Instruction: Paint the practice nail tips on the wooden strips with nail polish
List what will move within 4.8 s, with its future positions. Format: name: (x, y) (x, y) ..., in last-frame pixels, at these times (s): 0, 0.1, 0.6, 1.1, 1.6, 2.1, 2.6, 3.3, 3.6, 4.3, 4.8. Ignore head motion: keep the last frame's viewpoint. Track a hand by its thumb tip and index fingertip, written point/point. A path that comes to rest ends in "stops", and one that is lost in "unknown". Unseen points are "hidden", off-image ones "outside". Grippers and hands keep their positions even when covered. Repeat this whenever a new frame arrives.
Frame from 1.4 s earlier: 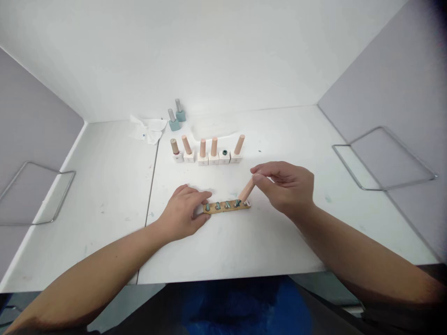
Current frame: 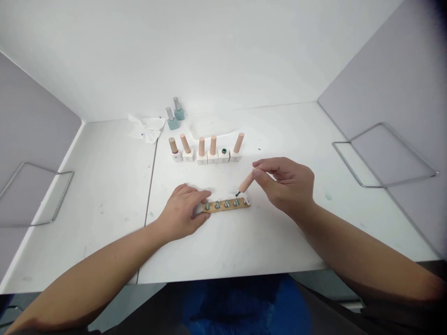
nail polish brush with peach cap: (247, 183) (247, 183) (247, 191) (247, 195) (246, 192) (246, 184) (248, 183) (245, 181) (247, 187) stops
right hand: (256, 172)/(257, 177) (257, 172)/(258, 178) (256, 182)/(257, 185) (255, 185)/(256, 189) (254, 179)/(255, 182) (255, 171)/(256, 173) (258, 168)/(258, 170) (253, 170)/(253, 171) (255, 173)/(256, 176) stops

